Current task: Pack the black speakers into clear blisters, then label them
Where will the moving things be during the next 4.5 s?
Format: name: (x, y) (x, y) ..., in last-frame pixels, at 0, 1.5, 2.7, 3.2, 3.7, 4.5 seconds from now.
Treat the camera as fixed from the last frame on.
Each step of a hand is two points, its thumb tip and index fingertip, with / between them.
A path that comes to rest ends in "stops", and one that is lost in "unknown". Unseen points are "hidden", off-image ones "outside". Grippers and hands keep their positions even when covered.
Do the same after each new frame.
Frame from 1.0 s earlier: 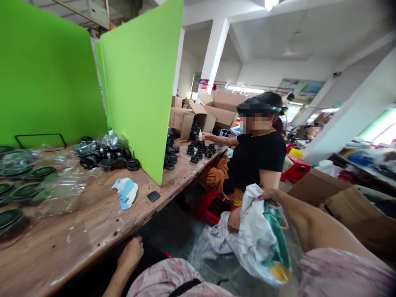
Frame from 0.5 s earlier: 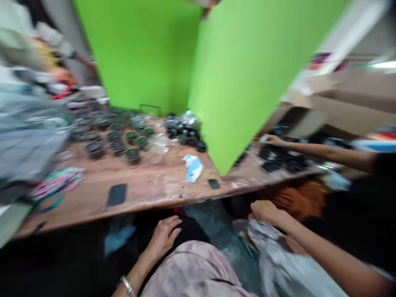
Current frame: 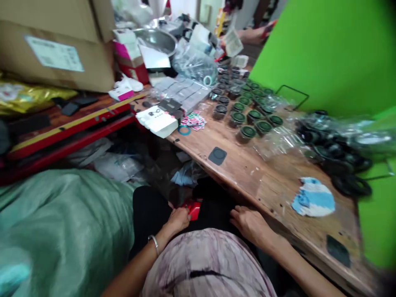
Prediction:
right hand: (234, 218)/(235, 220) (222, 216)/(227, 220) (219, 217)/(220, 219) (218, 216)/(218, 219) (221, 224)/(221, 227) (210, 212)/(212, 215)

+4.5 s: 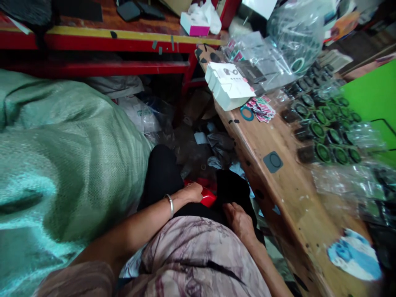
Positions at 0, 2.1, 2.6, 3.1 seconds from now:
red plastic stool: (207, 195) (235, 210) hidden hidden
right hand: (225, 208)/(223, 209) (240, 226)/(236, 225) (330, 259)/(321, 252) (359, 193)/(384, 187)

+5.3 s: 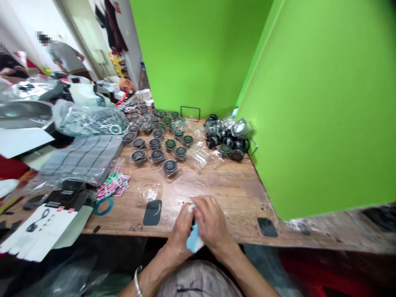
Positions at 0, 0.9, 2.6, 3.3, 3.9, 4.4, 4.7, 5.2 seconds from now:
blue and white cloth: (195, 238) (229, 206) (240, 213) (223, 230) (255, 203) (267, 200) stops
round black speaker: (237, 154) (237, 154) (233, 177) (208, 188) (186, 198) (182, 194) (179, 191) (173, 186)
clear plastic blister: hidden hidden (188, 199) (187, 200) (189, 202) (172, 190) (165, 189) (173, 188)
clear plastic blister: hidden hidden hidden hidden hidden (196, 171) (200, 183) (198, 211)
right hand: (199, 210)/(193, 202) (231, 201)/(229, 197) (237, 188)/(237, 174) (219, 212)/(210, 201) (237, 199)/(236, 196) (207, 180)/(208, 166) (207, 176)/(203, 171) (211, 194)/(211, 188)

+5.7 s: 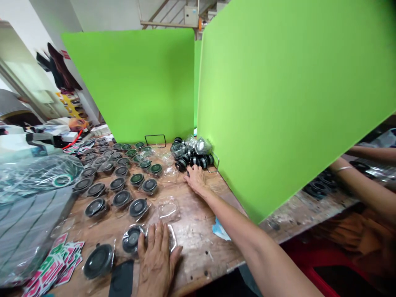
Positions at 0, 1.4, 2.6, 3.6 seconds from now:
blue and white cloth: (220, 230) (200, 239) (225, 214) (223, 221)
round black speaker: (191, 172) (205, 275) (154, 244) (154, 244)
clear plastic blister: (166, 238) (153, 247) stops
clear plastic blister: (167, 210) (167, 210) (191, 218) (176, 217)
left hand: (175, 245)/(169, 226) (205, 283)/(203, 258) (191, 228)/(193, 210) (185, 229)/(175, 214)
right hand: (187, 177)/(188, 171) (204, 228)/(197, 220) (212, 214)/(211, 207) (198, 183)/(198, 178)

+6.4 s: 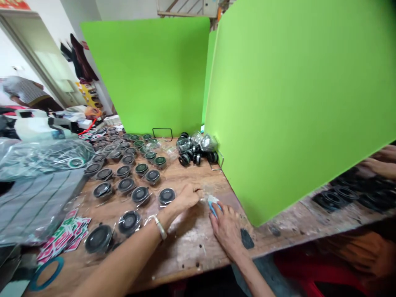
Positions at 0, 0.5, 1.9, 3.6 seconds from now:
blue and white cloth: (213, 206) (223, 215) (223, 215) (187, 216)
round black speaker: (98, 239) (98, 239) (91, 208) (100, 195)
round black speaker: (129, 222) (129, 222) (122, 199) (129, 174)
round black speaker: (150, 229) (150, 229) (155, 192) (156, 168)
clear plastic blister: (98, 242) (98, 242) (91, 211) (99, 196)
clear plastic blister: (129, 224) (129, 224) (122, 202) (129, 176)
clear plastic blister: (150, 230) (150, 230) (155, 194) (156, 171)
clear plastic blister: (177, 191) (181, 232) hidden hidden
right hand: (213, 213)/(213, 203) (193, 243)/(191, 229) (157, 206)/(157, 188) (190, 227)/(180, 215)

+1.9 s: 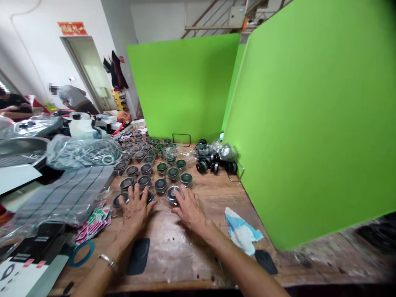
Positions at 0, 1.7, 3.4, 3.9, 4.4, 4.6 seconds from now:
blue and white cloth: (243, 230) (211, 225) hidden (258, 222) (252, 216) (247, 222)
round black speaker: (121, 200) (127, 190) stops
round black speaker: (146, 197) (153, 175) stops
round black speaker: (174, 195) (176, 172) stops
round black speaker: hidden (217, 214) (182, 193) stops
round black speaker: hidden hidden hidden hidden (221, 176) (228, 182)
clear plastic blister: (121, 203) (127, 191) stops
clear plastic blister: (146, 200) (153, 176) stops
clear plastic blister: (174, 196) (175, 174) stops
clear plastic blister: hidden hidden (200, 147) (207, 213) stops
left hand: (154, 198)/(149, 187) (212, 207)/(218, 217) (207, 153)/(208, 154) (222, 175)/(223, 179) (226, 180)/(226, 172) (226, 174)/(234, 182)
right hand: (175, 209)/(176, 192) (212, 236)/(203, 222) unknown

